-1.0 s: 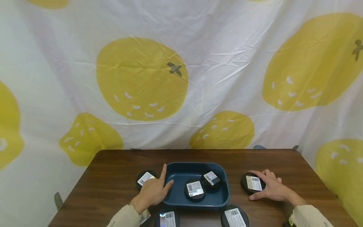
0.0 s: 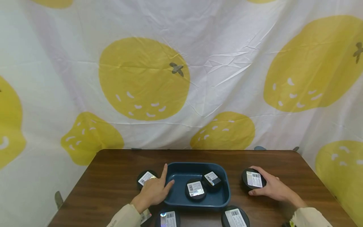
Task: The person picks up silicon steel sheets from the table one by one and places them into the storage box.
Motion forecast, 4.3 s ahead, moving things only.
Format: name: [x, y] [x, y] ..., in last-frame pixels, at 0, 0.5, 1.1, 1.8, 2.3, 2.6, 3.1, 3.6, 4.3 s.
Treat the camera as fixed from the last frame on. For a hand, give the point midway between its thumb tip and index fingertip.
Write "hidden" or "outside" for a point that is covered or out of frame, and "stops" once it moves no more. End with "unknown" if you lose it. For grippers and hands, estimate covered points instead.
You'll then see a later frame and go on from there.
black round labeled disc: [254, 179] [253, 178] [251, 175] [246, 173] [243, 173] [242, 173] [238, 172] [233, 173] [228, 173]
right hand: [247, 175] [247, 173] [245, 169] [239, 169] [236, 168] [235, 168] [231, 168] [227, 169] [222, 169]

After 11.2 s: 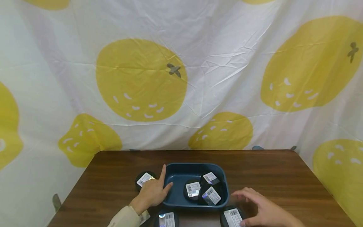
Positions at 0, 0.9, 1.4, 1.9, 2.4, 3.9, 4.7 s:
black round labeled disc: [233, 218] [233, 218] [233, 218] [233, 218] [235, 218] [237, 213] [239, 210]
right hand: [235, 202] [234, 208] [233, 209] [232, 209] [230, 210] [230, 205] [232, 203]

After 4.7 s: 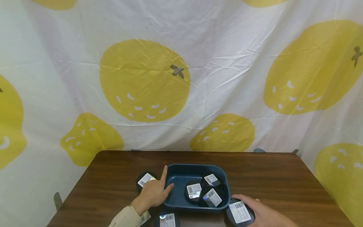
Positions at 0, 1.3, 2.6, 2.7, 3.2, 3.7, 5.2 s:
black round labeled disc: [240, 212] [245, 202] [243, 191] [243, 191] [239, 188] [237, 187] [228, 181]
right hand: [233, 205] [239, 197] [237, 187] [235, 186] [232, 185] [230, 183] [222, 177]

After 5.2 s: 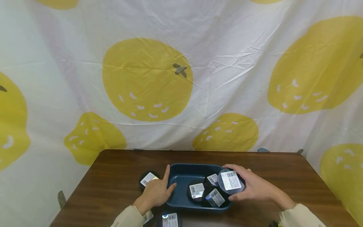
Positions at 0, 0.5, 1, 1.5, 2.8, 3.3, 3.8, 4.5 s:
black round labeled disc: [231, 181] [223, 179] [216, 179] [208, 181] [195, 183] [195, 185] stops
right hand: [225, 177] [219, 176] [212, 176] [204, 177] [192, 179] stops

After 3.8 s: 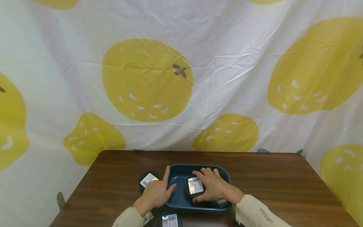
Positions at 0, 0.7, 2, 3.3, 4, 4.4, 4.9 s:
left hand: [175, 172] [175, 172] [175, 171] [172, 171] [152, 188] [144, 198] [143, 206]
right hand: [194, 182] [193, 181] [218, 164] [216, 165] stops

